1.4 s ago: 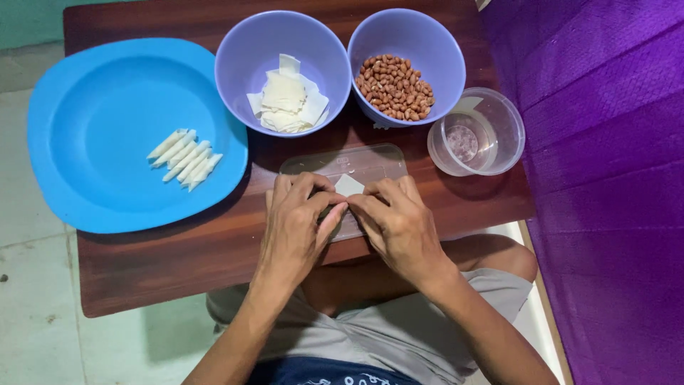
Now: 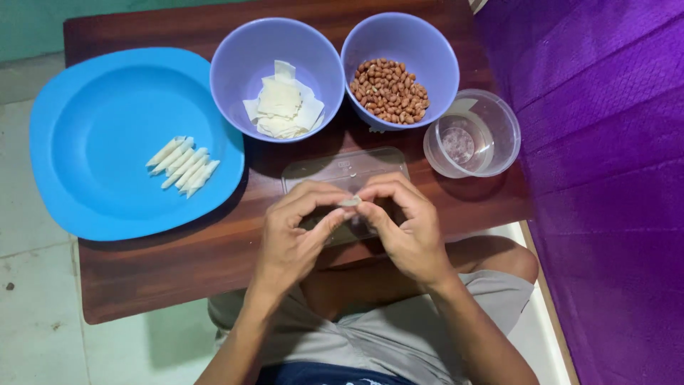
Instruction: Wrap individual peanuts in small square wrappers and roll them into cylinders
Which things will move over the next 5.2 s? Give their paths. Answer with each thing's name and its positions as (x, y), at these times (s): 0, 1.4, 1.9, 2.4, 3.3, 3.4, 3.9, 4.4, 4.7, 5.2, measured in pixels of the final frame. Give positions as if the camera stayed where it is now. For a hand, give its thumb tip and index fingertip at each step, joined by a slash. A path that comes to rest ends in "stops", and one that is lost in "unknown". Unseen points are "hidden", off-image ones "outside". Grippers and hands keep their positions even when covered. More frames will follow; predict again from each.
small white wrapper with peanut filling: (351, 202) (358, 218) (344, 205) (354, 208) (348, 194) (344, 190) (337, 190) (353, 186) (351, 186) (340, 185)
left hand: (352, 213)/(353, 201) (354, 216)/(364, 203) (350, 214)/(349, 203) (361, 219)/(353, 212) (347, 209)/(343, 197) (340, 205)/(338, 192) (337, 205)/(341, 196) (353, 200)/(356, 190) (346, 204)/(348, 193) (338, 200)/(344, 191)
right hand: (360, 201)/(358, 197) (365, 212)/(362, 231) (366, 198)/(350, 200) (367, 223)/(362, 217) (348, 209)/(353, 202) (346, 205)/(349, 199) (342, 204)/(345, 199) (352, 200)/(355, 192) (352, 203)/(360, 202) (347, 202)/(342, 195)

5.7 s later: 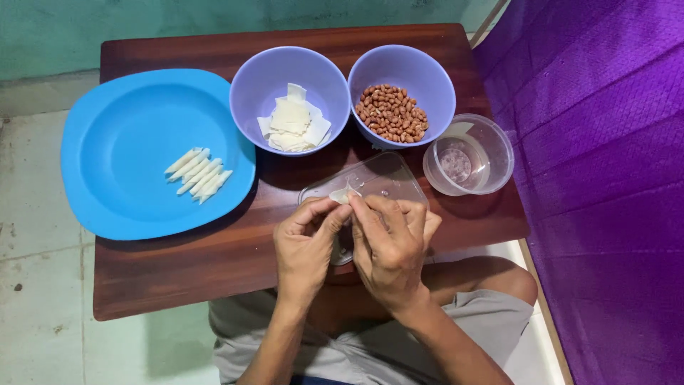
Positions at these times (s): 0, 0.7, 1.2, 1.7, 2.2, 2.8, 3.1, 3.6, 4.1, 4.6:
small white wrapper with peanut filling: (344, 195) (346, 207) (359, 205) (339, 191) (382, 190) (419, 183) (417, 180) (418, 190) (428, 207) (425, 212)
clear rectangular plastic lid: (364, 202) (364, 202) (364, 202) (350, 204) (355, 219) stops
left hand: (349, 208)/(346, 201) (353, 210)/(348, 207) (365, 208)/(362, 212) (345, 195)/(342, 206) (392, 194)/(382, 199) (424, 184)/(420, 191) (426, 183)/(420, 192) (420, 189)/(418, 201) (432, 207)/(430, 217) (432, 213)/(430, 220)
right hand: (352, 212)/(349, 201) (360, 214)/(371, 177) (374, 210)/(384, 181) (377, 233)/(372, 206) (404, 227)/(394, 206) (488, 173)/(466, 173) (482, 178)/(464, 182) (461, 208)/(458, 197) (453, 203)/(442, 213) (451, 212)/(453, 213)

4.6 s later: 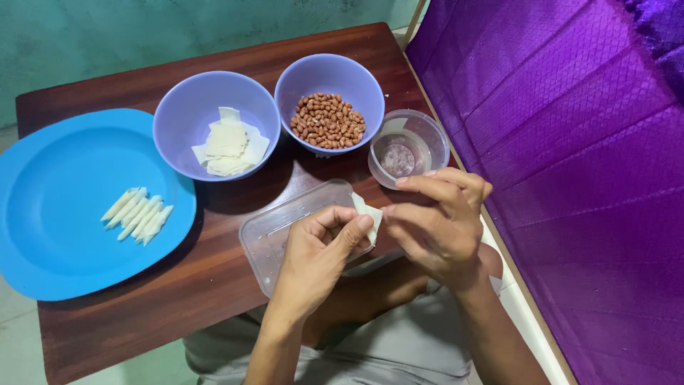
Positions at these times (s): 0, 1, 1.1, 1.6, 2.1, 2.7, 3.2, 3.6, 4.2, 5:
small white wrapper with peanut filling: (367, 216) (343, 224) (340, 226) (334, 248) (332, 254) (314, 241) (314, 233) (311, 243) (359, 253) (452, 235)
left hand: (372, 217)/(374, 223) (363, 234)/(353, 222) (359, 236)/(349, 228) (351, 250)/(331, 246) (341, 254)/(330, 252) (320, 246)/(319, 240) (327, 240)/(322, 233) (328, 250)/(319, 238) (370, 264)/(365, 255) (449, 240)/(454, 219)
right hand: (384, 214)/(387, 215) (370, 240)/(352, 229) (366, 242)/(350, 231) (346, 258)/(343, 243) (334, 262)/(339, 249) (328, 250)/(324, 243) (328, 249)/(323, 241) (327, 255)/(319, 247) (369, 259)/(366, 255) (459, 248)/(459, 243)

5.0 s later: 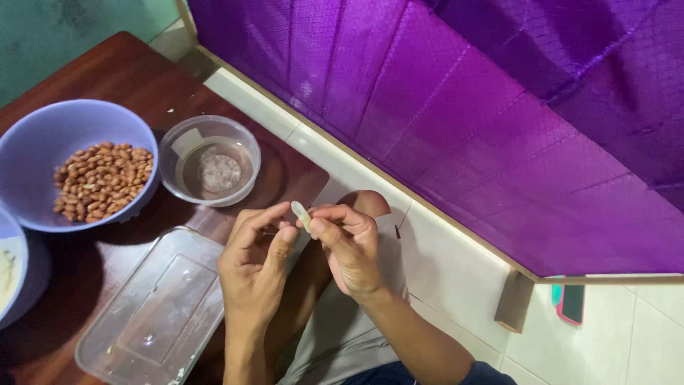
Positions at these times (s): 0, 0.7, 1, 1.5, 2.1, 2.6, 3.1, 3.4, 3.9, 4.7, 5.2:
small white wrapper with peanut filling: (302, 216) (264, 232) (256, 233) (255, 235) (248, 239) (245, 243) (250, 233) (250, 231) (255, 243) (278, 279) (280, 292)
left hand: (291, 228)/(287, 204) (267, 242)/(268, 235) (260, 244)/(261, 237) (257, 246)/(261, 239) (250, 250)/(250, 245) (244, 251)/(235, 240) (242, 250)/(239, 232) (253, 246)/(253, 235) (258, 255)/(258, 248) (280, 289)/(274, 276) (283, 302)/(279, 290)
right hand: (314, 224)/(313, 218) (281, 239)/(287, 229) (274, 242)/(276, 229) (271, 243)/(273, 231) (263, 247)/(261, 228) (256, 252)/(249, 244) (259, 240)/(262, 236) (266, 241)/(271, 225) (271, 249)/(261, 245) (293, 290)/(288, 278) (294, 301)/(296, 275)

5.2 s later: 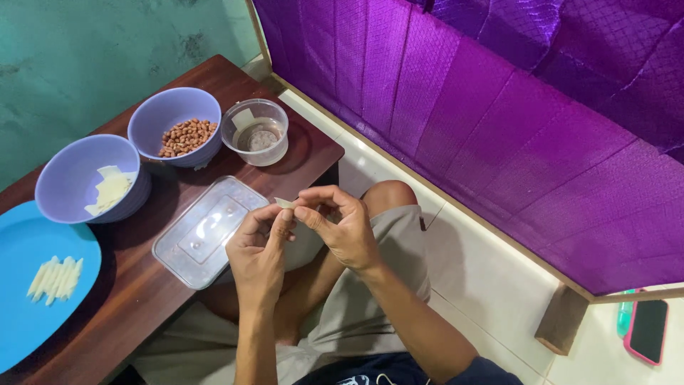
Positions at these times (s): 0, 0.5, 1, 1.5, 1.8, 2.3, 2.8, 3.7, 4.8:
small white wrapper with peanut filling: (285, 204) (287, 203) (292, 204) (295, 205) (292, 206) (232, 212) (13, 291) hidden outside
left hand: (286, 212)/(286, 206) (291, 213)/(291, 206) (298, 211)/(297, 205) (300, 213)/(299, 208) (298, 213)/(299, 211) (237, 215)/(232, 208) outside outside (14, 162)/(22, 148)
right hand: (294, 211)/(299, 195) (298, 210)/(301, 192) (302, 211)/(305, 193) (308, 213)/(310, 194) (305, 213)/(308, 194) (241, 212)/(244, 194) (31, 283)/(13, 279) (18, 262)/outside (117, 190)/(125, 189)

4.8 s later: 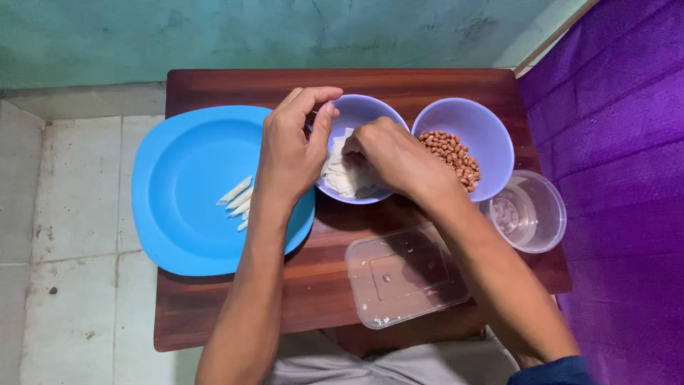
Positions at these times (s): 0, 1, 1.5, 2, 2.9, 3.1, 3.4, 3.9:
small white square wrapper: hidden (358, 136) (367, 135) (360, 127) (378, 142) (381, 143) (381, 146) (389, 142)
left hand: (329, 104)/(344, 93) (351, 131)/(355, 126) (353, 127)/(355, 125) (353, 126)/(354, 99) (381, 133)/(360, 74) (367, 124)/(362, 75) (380, 129)/(380, 82) (373, 135)/(373, 84)
right hand: (354, 162)/(358, 164) (371, 134)/(357, 120) (386, 125)/(368, 101) (375, 140)/(376, 89) (399, 131)/(401, 82) (401, 134)/(399, 91) (401, 133)/(399, 96) (408, 132)/(406, 100)

